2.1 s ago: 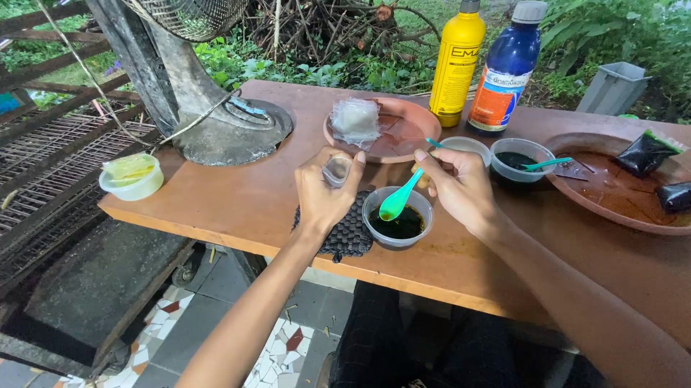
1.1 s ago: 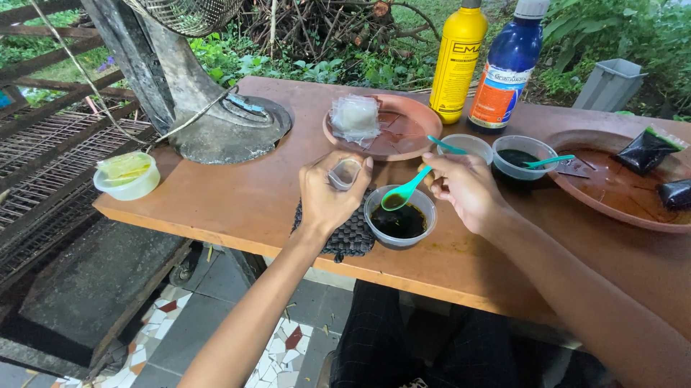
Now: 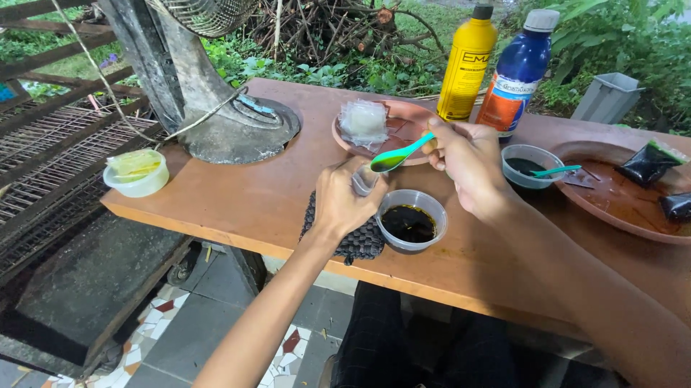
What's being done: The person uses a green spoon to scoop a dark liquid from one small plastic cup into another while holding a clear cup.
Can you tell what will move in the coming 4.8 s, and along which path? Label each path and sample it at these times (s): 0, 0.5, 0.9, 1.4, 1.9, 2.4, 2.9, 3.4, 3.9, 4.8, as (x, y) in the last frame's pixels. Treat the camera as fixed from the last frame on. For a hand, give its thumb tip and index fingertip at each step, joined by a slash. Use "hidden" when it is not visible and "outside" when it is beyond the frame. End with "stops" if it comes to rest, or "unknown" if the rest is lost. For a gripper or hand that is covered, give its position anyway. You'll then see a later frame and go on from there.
green plastic spoon: (402, 153) (376, 153) (423, 149) (417, 189) (410, 202) (411, 195) (419, 184) (424, 173) (406, 152) (424, 183)
small clear plastic pouch: (366, 180) (358, 179) (353, 171) (350, 171) (353, 170) (355, 173) (355, 174) (364, 178) (368, 182) (360, 175)
left hand: (381, 175)/(375, 177) (373, 177)/(366, 178) (377, 168)/(383, 167) (376, 166)/(373, 163) (370, 164)/(373, 160) (379, 168)/(376, 161) (377, 170)/(375, 161) (378, 179)/(360, 125) (382, 187)/(366, 128) (380, 177)/(374, 139)
right hand: (430, 120)/(425, 136) (393, 130)/(386, 143) (459, 114)/(449, 129) (429, 146)/(427, 160) (423, 165)/(416, 175) (423, 159)/(420, 171) (434, 147)/(437, 162) (441, 138)/(440, 150) (428, 116)/(426, 130) (445, 141)/(438, 154)

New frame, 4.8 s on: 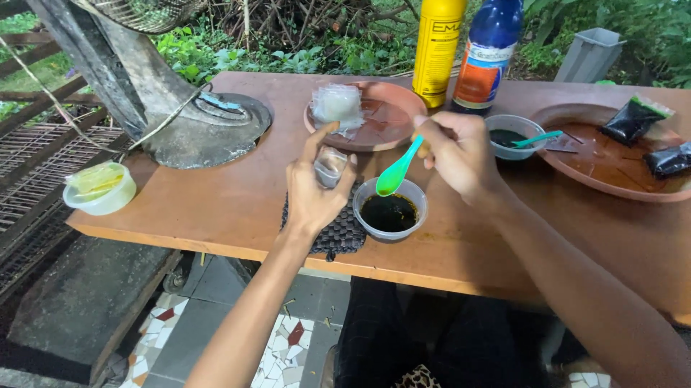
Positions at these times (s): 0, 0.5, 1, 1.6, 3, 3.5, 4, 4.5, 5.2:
green plastic spoon: (401, 167) (391, 185) (391, 187) (395, 174) (352, 145) (401, 154) (394, 176) (391, 186) (394, 173)
left hand: (352, 166)/(339, 127) (348, 159)/(335, 131) (349, 160)/(334, 130) (348, 159)/(329, 128) (355, 165)/(325, 113) (355, 168)/(327, 116) stops
right hand: (417, 120)/(412, 135) (401, 143)/(397, 158) (400, 146)/(396, 161) (410, 135)/(409, 149) (367, 116)/(359, 126) (423, 106)/(412, 120) (404, 127)/(401, 140) (395, 138)/(391, 154) (400, 133)/(401, 145)

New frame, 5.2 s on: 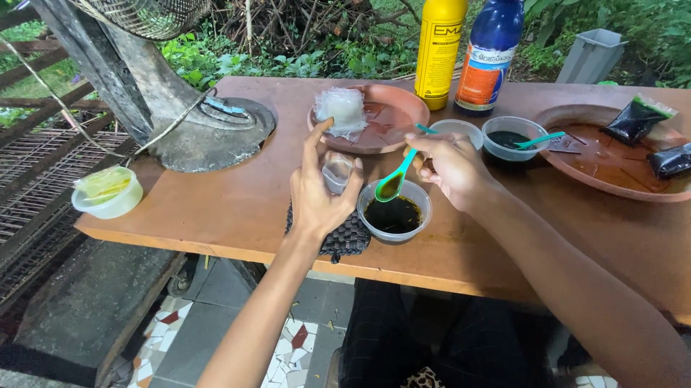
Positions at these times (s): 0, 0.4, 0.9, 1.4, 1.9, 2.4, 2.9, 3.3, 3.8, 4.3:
green plastic spoon: (397, 175) (402, 152) (353, 141) (405, 149) (392, 187) (393, 183) (403, 157) (376, 135) (380, 130) (397, 177)
right hand: (403, 135)/(405, 147) (411, 111)/(415, 128) (372, 90)/(365, 110) (432, 100)/(421, 116) (400, 144)/(396, 158) (400, 136)/(397, 156) (415, 118)/(418, 135) (397, 90)/(390, 106) (412, 90)/(395, 106) (406, 131)/(401, 146)

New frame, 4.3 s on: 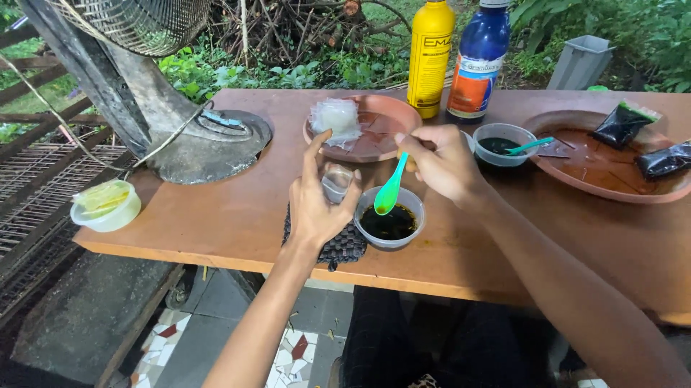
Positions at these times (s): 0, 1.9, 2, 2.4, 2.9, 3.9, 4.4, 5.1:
green plastic spoon: (393, 184) (396, 199) (396, 199) (396, 199) (396, 199) (396, 199) (396, 199) (396, 194)
left hand: (358, 179)/(332, 132) (362, 176)/(334, 130) (363, 176)/(334, 130) (359, 175)/(332, 130) (358, 174)/(328, 133) (354, 175)/(327, 134) (353, 176)/(328, 134) (343, 173)/(317, 134)
right hand: (400, 140)/(396, 154) (271, 376)/(281, 357) (279, 376)/(289, 357) (364, 375)/(369, 363) outside unknown

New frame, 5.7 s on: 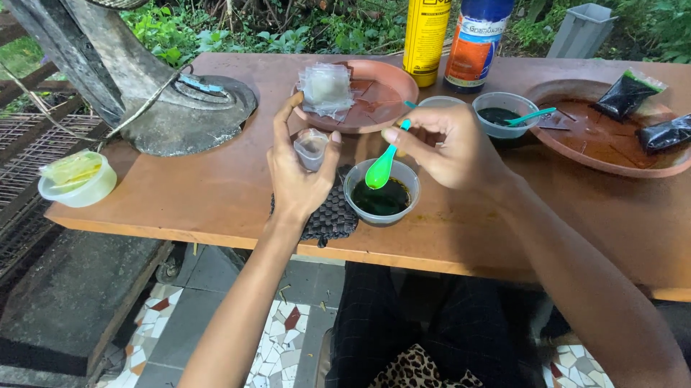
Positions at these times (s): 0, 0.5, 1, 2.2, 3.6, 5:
green plastic spoon: (388, 157) (388, 162) (387, 164) (345, 111) (387, 157) (342, 110)
small clear plastic pouch: (311, 149) (313, 150) (315, 150) (319, 156) (315, 156) (321, 159)
left hand: (334, 140)/(301, 98) (336, 142)/(304, 99) (337, 144)/(305, 100) (343, 148)/(308, 98) (335, 147)/(311, 103) (345, 150)/(316, 101)
right hand: (389, 133)/(391, 146) (394, 130)/(394, 144) (390, 138)/(391, 149) (352, 68)/(355, 85) (386, 126)/(387, 144) (348, 80)/(350, 93)

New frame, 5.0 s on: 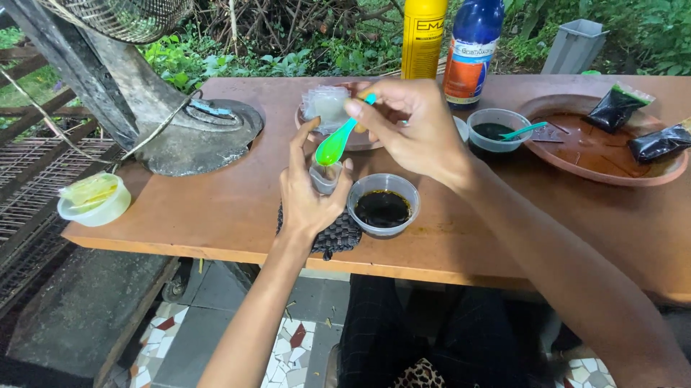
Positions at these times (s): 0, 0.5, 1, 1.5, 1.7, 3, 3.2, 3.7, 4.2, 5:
green plastic spoon: (343, 131) (393, 148) (385, 180) (386, 181) (389, 173) (353, 142) (353, 142) (389, 148) (382, 180) (386, 172)
right hand: (348, 105)/(350, 116) (403, 110)/(402, 126) (383, 148)/(383, 161) (380, 151)/(380, 159) (389, 138)/(388, 152) (365, 112)/(362, 123) (365, 116)/(362, 127) (398, 105)/(396, 122) (383, 142)/(381, 158) (388, 134)/(388, 149)

